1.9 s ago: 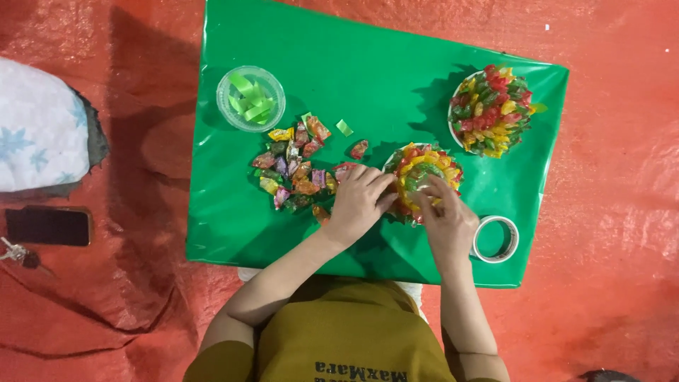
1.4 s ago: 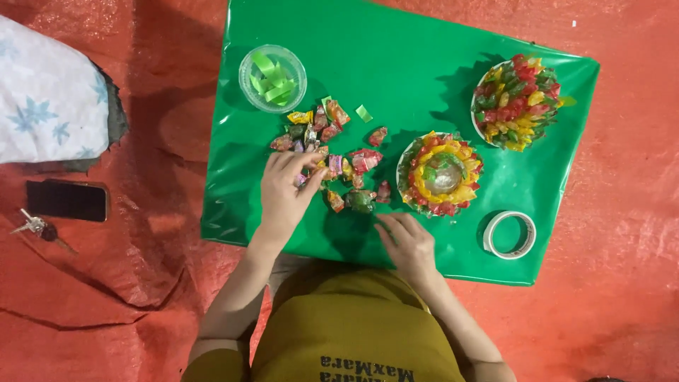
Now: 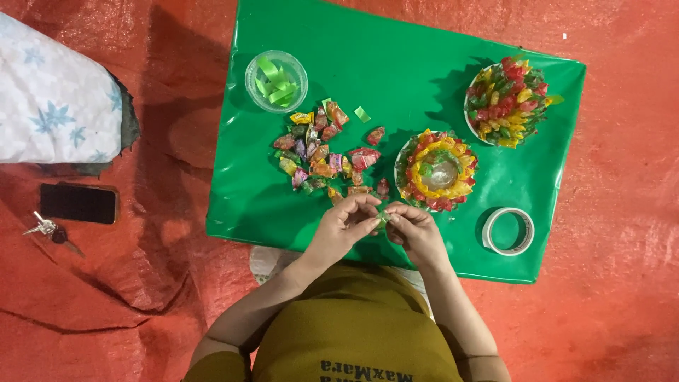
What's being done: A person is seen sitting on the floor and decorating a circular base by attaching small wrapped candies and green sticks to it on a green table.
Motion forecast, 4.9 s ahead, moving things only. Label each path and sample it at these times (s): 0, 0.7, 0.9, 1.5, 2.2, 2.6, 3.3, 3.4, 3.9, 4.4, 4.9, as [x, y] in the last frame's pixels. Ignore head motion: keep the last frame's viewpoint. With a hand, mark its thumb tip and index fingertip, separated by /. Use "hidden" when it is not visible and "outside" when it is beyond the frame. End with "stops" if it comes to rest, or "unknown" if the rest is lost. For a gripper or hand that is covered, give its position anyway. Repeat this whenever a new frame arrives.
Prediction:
green wrapped candy: [382, 218] [384, 218] [387, 219] [382, 218] [393, 216] [407, 220] [434, 181] [432, 179] [428, 173] stops
left hand: [379, 224]/[380, 202] [384, 224]/[386, 210] [388, 226]/[390, 212] [384, 225]/[388, 210] [392, 226]/[391, 216] [406, 227]/[408, 216] [415, 188]/[417, 176] [419, 188]/[419, 174] stops
right hand: [390, 216]/[385, 213] [390, 222]/[390, 217] [392, 218]/[392, 218] [389, 220]/[390, 221] [402, 221]/[402, 212] [416, 223]/[419, 221] [448, 184]/[453, 181] [444, 183]/[446, 180] [434, 181]/[437, 178] stops

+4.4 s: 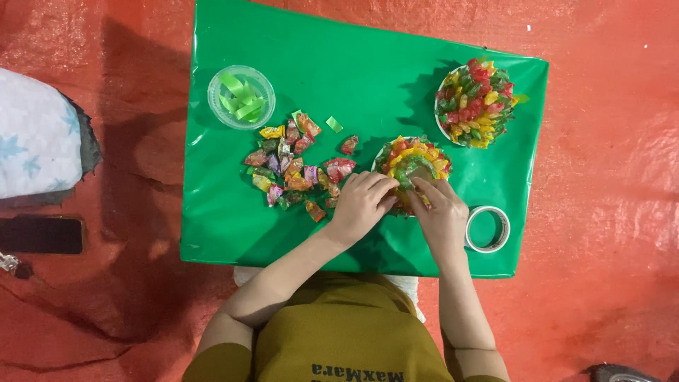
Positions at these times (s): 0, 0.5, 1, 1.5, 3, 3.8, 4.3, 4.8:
green wrapped candy: hidden hidden hidden hidden [346, 221] [352, 236] stops
left hand: [399, 195]/[398, 185] [395, 196]/[399, 184] [396, 196]/[399, 184] [352, 175]/[344, 161] [352, 236]/[351, 218] [353, 245]/[358, 244] [353, 253]/[352, 250] [359, 248]/[354, 250]
right hand: [410, 190]/[413, 182] [410, 191]/[410, 185] [418, 196]/[420, 178] [433, 207]/[436, 197] [360, 226]/[358, 228] [370, 223]/[362, 228] [362, 236]/[363, 237] [365, 233]/[363, 236]

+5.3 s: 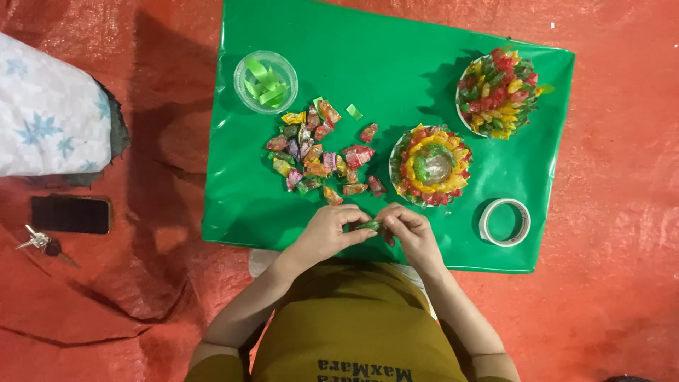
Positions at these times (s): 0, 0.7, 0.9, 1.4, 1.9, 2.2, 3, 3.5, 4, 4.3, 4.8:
green wrapped candy: [370, 225] [391, 224] [415, 230] [415, 227] stops
white tape roll: [505, 222] [505, 222] [505, 222] [510, 222] [512, 231] [511, 224] [516, 215] [511, 217] [524, 217] [534, 211] [510, 200]
small piece of white tape: hidden hidden hidden hidden hidden hidden hidden hidden [517, 240] [566, 253] [485, 244]
left hand: [373, 231]/[373, 232] [392, 231]/[394, 221] [408, 236]/[411, 225] [449, 245]/[451, 232] [500, 253]/[505, 246] [508, 254]/[513, 242] [521, 244]/[520, 240] [515, 240]/[514, 235] [531, 244]/[531, 244] [527, 232]/[532, 231] [416, 241]/[417, 234]
right hand: [387, 218]/[379, 221] [409, 221]/[405, 228] [448, 231]/[436, 227] [501, 249]/[506, 229] [527, 254]/[550, 235] [517, 246]/[525, 245] [525, 243]/[530, 246] [517, 244]/[519, 242] [522, 246]/[517, 246] [572, 253]/[564, 256] [485, 249]/[486, 244]

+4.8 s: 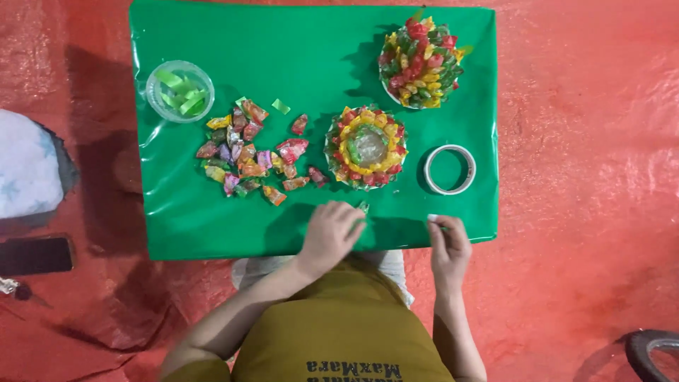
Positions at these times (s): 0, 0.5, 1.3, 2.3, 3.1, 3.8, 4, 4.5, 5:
green wrapped candy: [362, 209] [371, 218] [368, 216] [370, 206] [372, 211] [377, 213] [377, 218] [376, 212] [365, 203]
small piece of white tape: [433, 218] [383, 219] [376, 217] [373, 209] [376, 210] [379, 211] [381, 212] [376, 207] [371, 201]
left hand: [365, 226]/[365, 219] [369, 229]/[365, 219] [369, 223]/[373, 210] [374, 216]/[372, 202] [375, 219]/[375, 207] [377, 216]/[374, 201] [375, 214]/[375, 200] [377, 219]/[374, 189] [366, 211]/[361, 181]
right hand: [433, 222]/[433, 218] [384, 224]/[384, 225] [377, 220]/[377, 220] [375, 209]/[375, 210] [375, 214]/[378, 204] [383, 207]/[382, 210] [387, 207]/[383, 208] [385, 207]/[383, 206] [376, 210]/[378, 205]

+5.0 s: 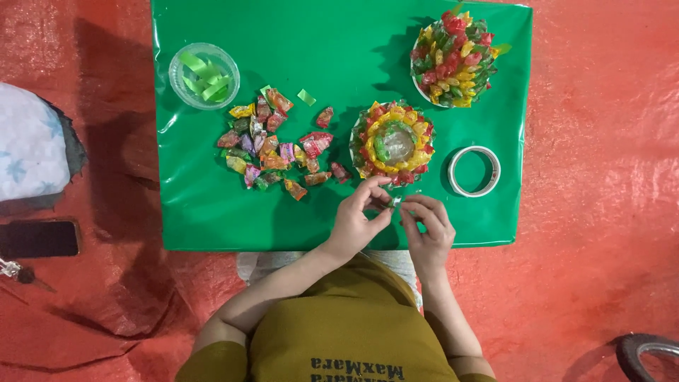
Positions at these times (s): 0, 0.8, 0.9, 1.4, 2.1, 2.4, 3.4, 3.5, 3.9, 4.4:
green wrapped candy: [392, 203] [390, 205] [390, 205] [388, 203] [389, 210] [390, 213] [392, 216] [391, 216] stops
small piece of white tape: [397, 201] [394, 206] [394, 205] [391, 202] [411, 213] hidden hidden hidden hidden hidden
left hand: [390, 210]/[388, 179] [386, 208]/[397, 186] [385, 208]/[395, 186] [383, 209]/[392, 185] [386, 220]/[386, 198] [388, 224]/[389, 209] [389, 223]/[389, 210] [390, 224]/[390, 210] [383, 221]/[391, 216] [376, 229]/[397, 220]
right hand: [401, 210]/[403, 205] [398, 208]/[397, 209] [398, 208]/[396, 208] [397, 208]/[396, 209] [416, 214]/[413, 216] [435, 251]/[436, 256] [393, 220]/[396, 220] stops

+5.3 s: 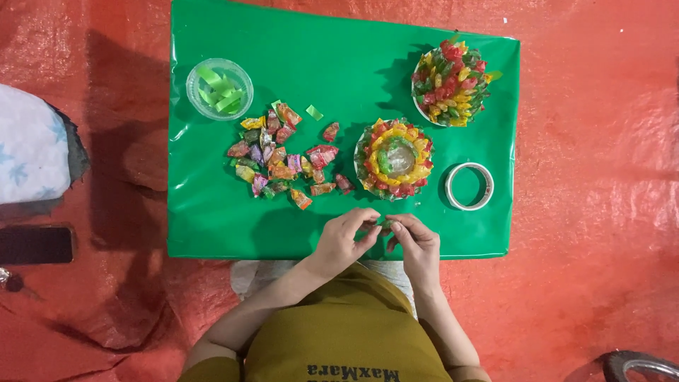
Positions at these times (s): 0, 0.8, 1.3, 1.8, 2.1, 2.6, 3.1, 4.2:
green wrapped candy: [384, 225] [385, 226] [385, 239] [383, 238] [381, 236] [382, 236] [382, 226] [400, 202]
left hand: [379, 226]/[378, 217] [379, 230]/[378, 220] [383, 247]/[384, 239] [385, 246]/[382, 241] [380, 242]/[379, 236] [380, 241]/[382, 234] [380, 229]/[379, 229] [388, 203]/[391, 207]
right hand: [393, 225]/[388, 218] [399, 221]/[389, 220] [395, 243]/[391, 239] [392, 245]/[391, 241] [396, 242]/[389, 236] [394, 245]/[390, 236] [405, 225]/[391, 215] [408, 212]/[411, 191]

